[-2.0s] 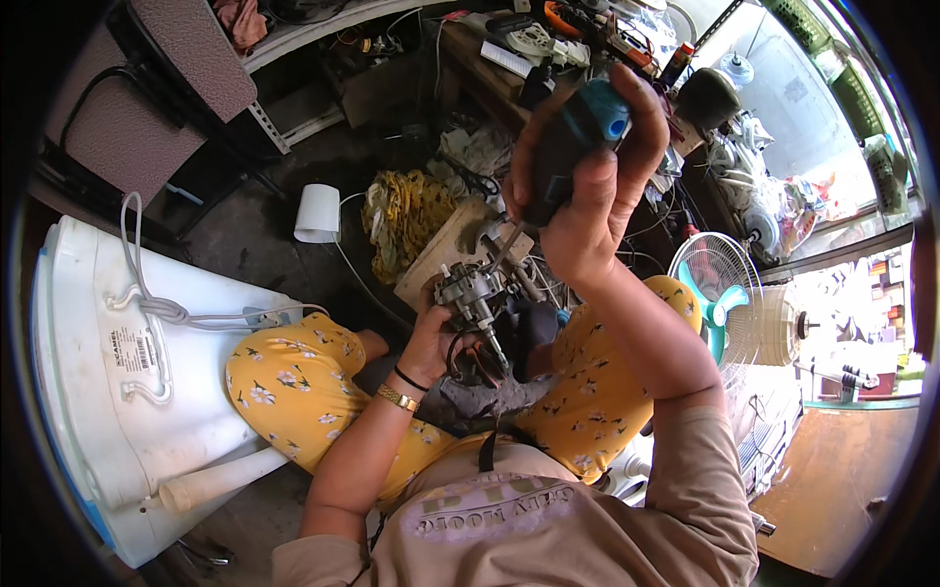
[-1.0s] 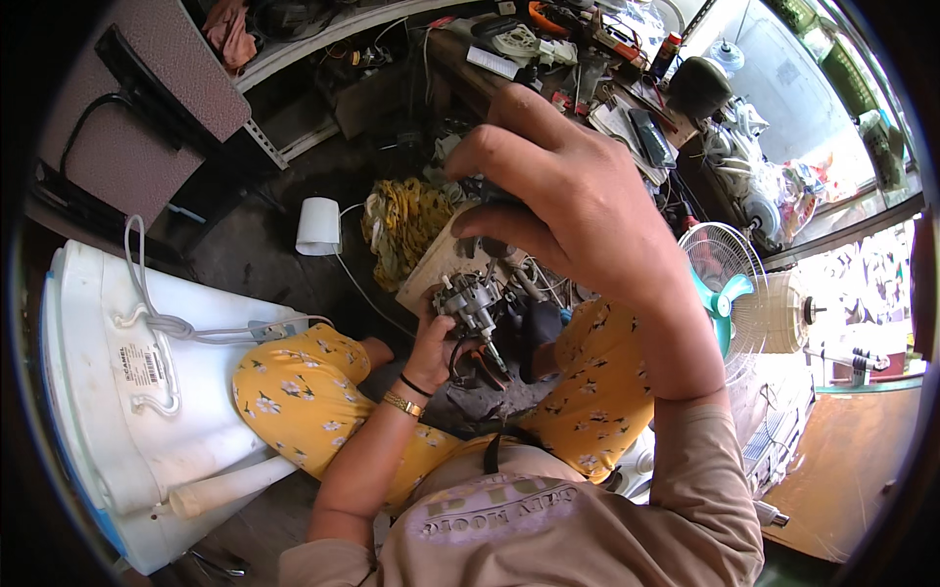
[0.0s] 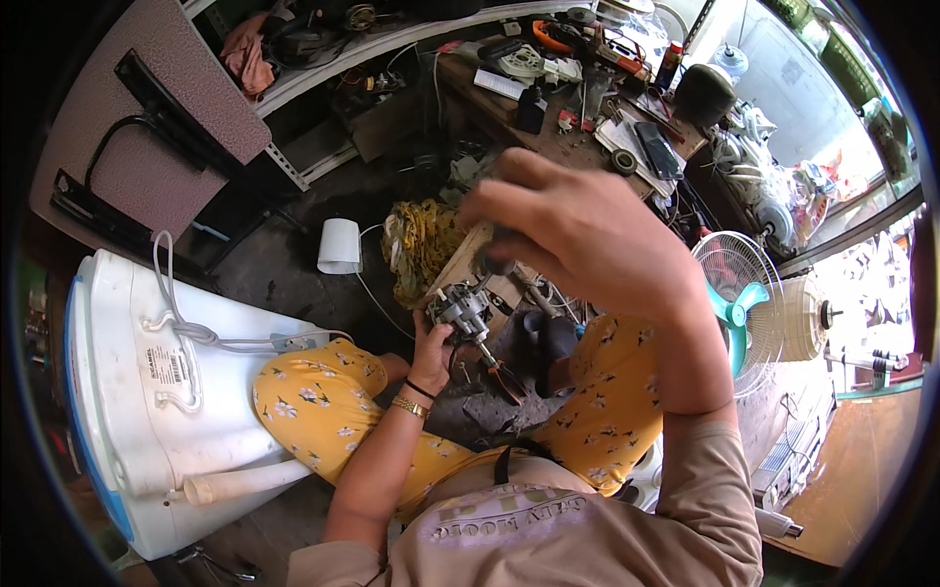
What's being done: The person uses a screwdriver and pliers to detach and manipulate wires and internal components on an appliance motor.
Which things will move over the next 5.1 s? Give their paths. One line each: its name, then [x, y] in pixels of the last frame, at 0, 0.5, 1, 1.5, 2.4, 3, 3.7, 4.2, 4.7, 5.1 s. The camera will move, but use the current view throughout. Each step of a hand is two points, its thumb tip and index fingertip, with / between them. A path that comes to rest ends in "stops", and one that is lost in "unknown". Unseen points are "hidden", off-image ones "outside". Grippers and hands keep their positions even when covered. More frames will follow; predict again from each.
silver metal fan motor: [460, 311] [455, 310] [453, 310] [453, 312] [450, 318] [449, 321] [450, 306] [442, 294] stops
blue and black screwdriver: [491, 257] [496, 258] [500, 252] [509, 242] [510, 237] [509, 247] [556, 196] hidden hidden hidden
left hand: [448, 326]/[436, 295] [442, 325]/[430, 294] [443, 326]/[431, 296] [438, 328]/[425, 298] [438, 329]/[423, 304] [441, 330]/[428, 306] [436, 318]/[424, 293] [425, 314]/[419, 286] [421, 313]/[418, 289] [428, 310]/[415, 283]
right hand: [503, 243]/[492, 188] [497, 235]/[494, 191] [501, 249]/[498, 189] [503, 247]/[515, 201] [502, 242]/[506, 191] [512, 253]/[495, 197] [595, 172]/[593, 148] [575, 132]/[572, 131] [588, 131]/[587, 126] [589, 144]/[590, 143]

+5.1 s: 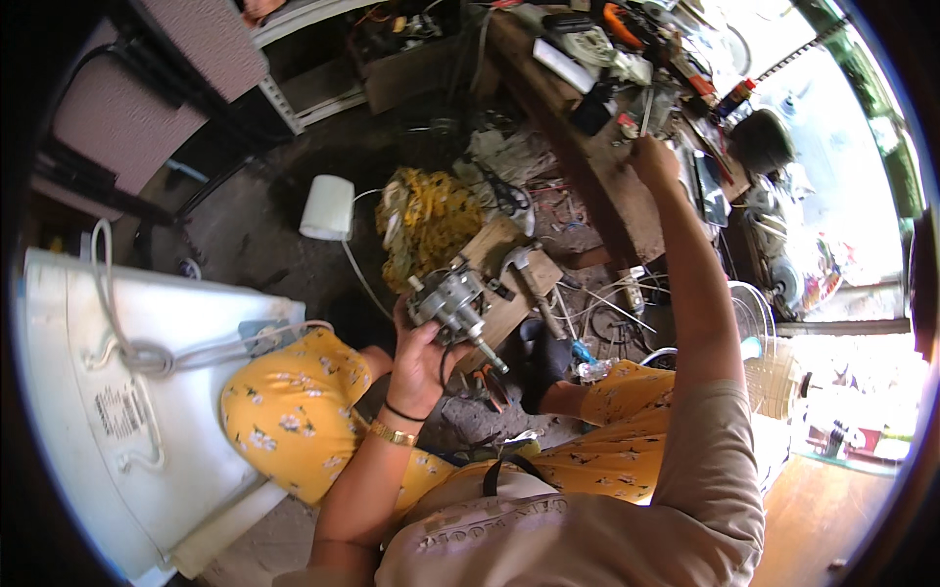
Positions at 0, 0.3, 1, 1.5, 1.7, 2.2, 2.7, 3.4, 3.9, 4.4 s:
silver metal fan motor: [446, 304] [427, 292] [385, 270] [399, 272] [401, 275] [420, 278] [423, 280] [427, 286] [395, 286] [407, 286]
blue and black screwdriver: hidden [630, 220] [455, 384] [455, 386] [467, 384] [628, 438] [545, 433] [492, 439] hidden hidden
left hand: [434, 327]/[419, 285] [423, 331]/[386, 285] [403, 306]/[343, 282] [415, 307]/[356, 278] [419, 307]/[362, 274] [438, 313]/[379, 271] [438, 312]/[381, 273] [424, 320]/[389, 274] [408, 322]/[394, 276] [393, 340]/[387, 295]
right hand: [635, 155]/[636, 154] [599, 160]/[601, 164] [419, 298]/[418, 311] [420, 296]/[425, 303] [424, 299]/[434, 300] [868, 426]/[785, 421] [827, 418]/[716, 413] [599, 443]/[581, 380] [441, 558]/[393, 571] outside/[341, 584]

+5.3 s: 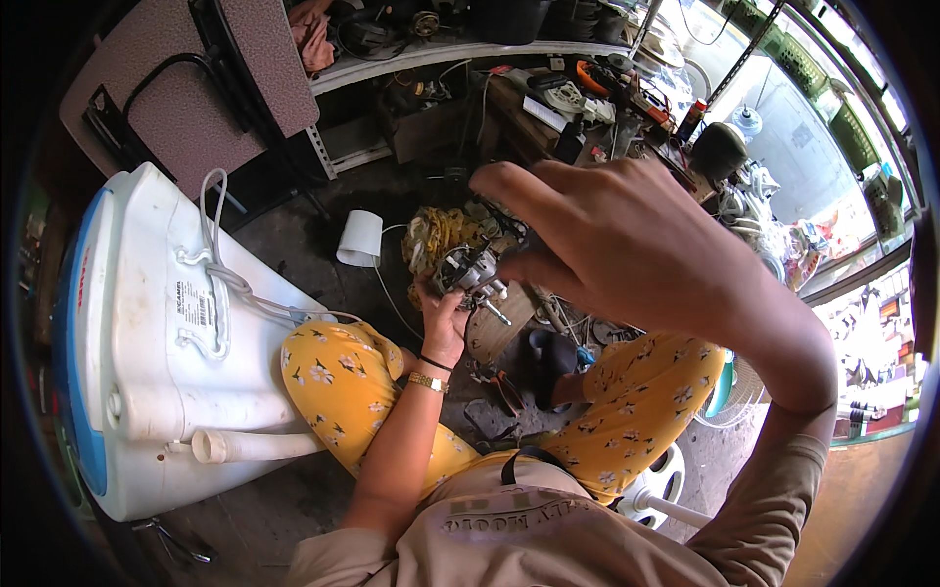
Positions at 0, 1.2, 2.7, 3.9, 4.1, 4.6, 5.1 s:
silver metal fan motor: [466, 271] [469, 283] [455, 297] [454, 310] [453, 312] [476, 309] [476, 309]
blue and black screwdriver: hidden [557, 246] [582, 297] [559, 310] stops
left hand: [457, 292]/[435, 264] [462, 297]/[439, 271] [442, 294]/[431, 284] [432, 319]/[423, 295] [433, 320]/[428, 293] [483, 287]/[481, 269] [488, 278]/[488, 271]
right hand: [530, 256]/[509, 208] [557, 244]/[532, 206] [587, 305]/[586, 299] [502, 299]/[501, 292] [496, 293]/[498, 282] [496, 283]/[502, 272] [498, 283]/[503, 274]

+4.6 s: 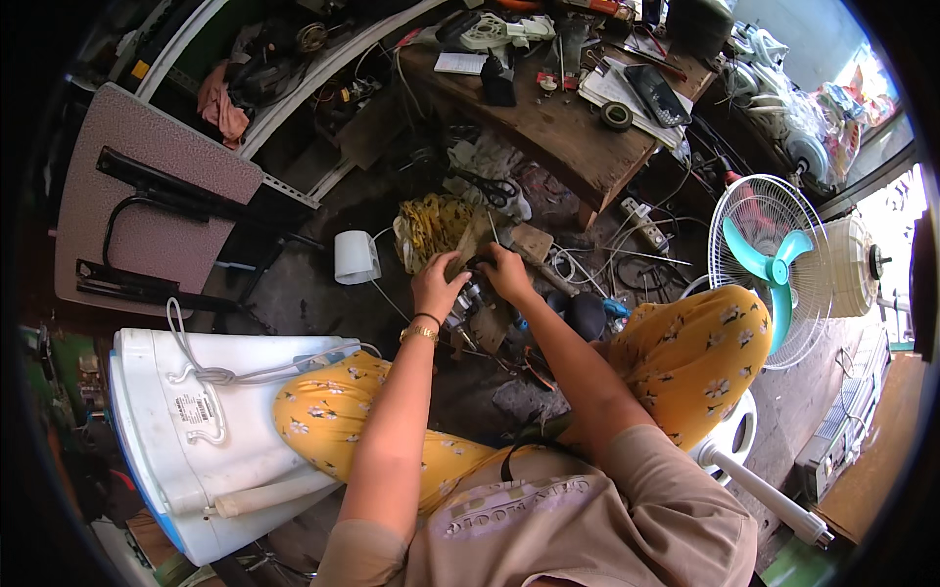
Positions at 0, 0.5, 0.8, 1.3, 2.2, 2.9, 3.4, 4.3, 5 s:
left hand: [465, 276]/[457, 258] [471, 263]/[469, 255] [469, 264]/[465, 259] [483, 275]/[462, 254] [472, 317]/[441, 247] [472, 335]/[454, 295] [469, 338]/[462, 297] [475, 333]/[455, 327] [497, 337]/[486, 326]
right hand: [481, 266]/[482, 252] [483, 265]/[485, 252] [483, 266]/[483, 253] [494, 266]/[490, 251] [472, 255]/[472, 248] [483, 296]/[479, 285] [488, 309]/[488, 292] [495, 337]/[507, 326] [497, 341]/[506, 327]

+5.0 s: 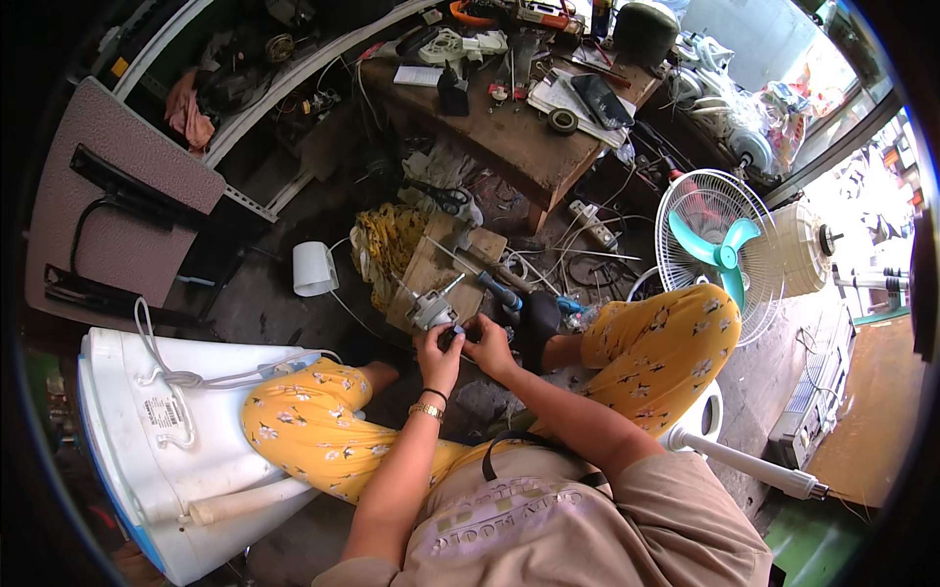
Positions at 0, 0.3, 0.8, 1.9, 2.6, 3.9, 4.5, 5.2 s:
small black capacitor with wires: [448, 338] [447, 340] [452, 349] [451, 352] [454, 347] [463, 330] [466, 326] [458, 327]
left hand: [458, 337]/[447, 327] [457, 341]/[448, 332] [464, 356]/[455, 337] [449, 363]/[447, 340] [451, 358]/[448, 338] [446, 343]/[442, 332] [452, 337]/[449, 334] [455, 336]/[454, 336]
right hand: [458, 341]/[467, 327] [464, 348]/[463, 332] [550, 110]/[549, 106] [468, 340]/[466, 338] [457, 338]/[456, 336] stops

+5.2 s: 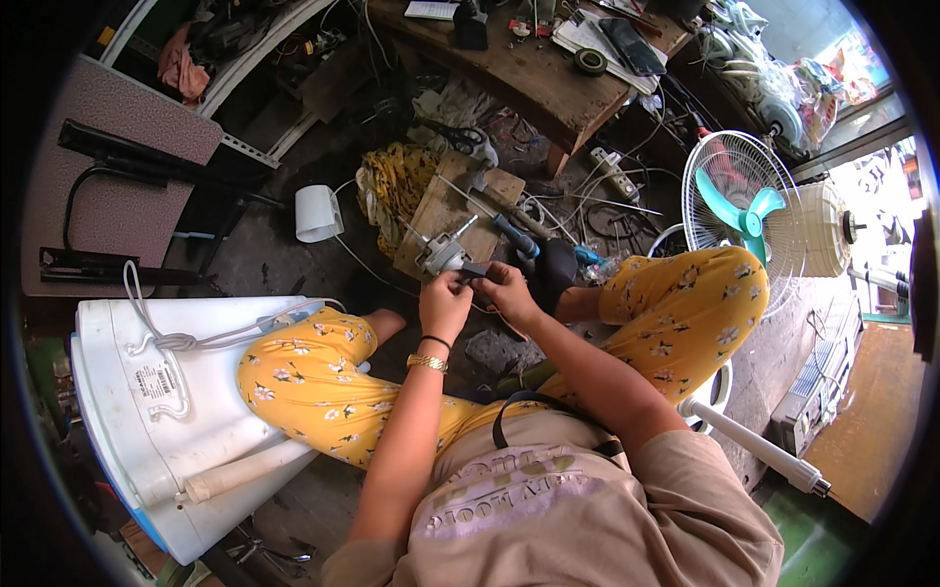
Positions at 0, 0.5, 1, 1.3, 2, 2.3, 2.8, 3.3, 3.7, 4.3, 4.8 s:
small black capacitor with wires: [473, 271] [451, 301] [442, 304] [442, 305] [446, 304] [452, 311] [444, 302] stops
left hand: [469, 281]/[468, 281] [445, 297]/[447, 290] [447, 309]/[448, 291] [449, 310]/[451, 293] [449, 308]/[450, 290] [449, 306]/[451, 289] [441, 294]/[443, 283] [439, 292]/[439, 283] [443, 288]/[441, 285] [439, 283]/[440, 279] [435, 291]/[436, 283]
right hand: [475, 282]/[472, 273] [471, 303]/[455, 288] [464, 299]/[457, 294] [464, 301]/[459, 293] [466, 306]/[459, 297] [470, 305]/[463, 298] [457, 306]/[453, 294] [455, 304]/[453, 295] [459, 300]/[456, 293] stops

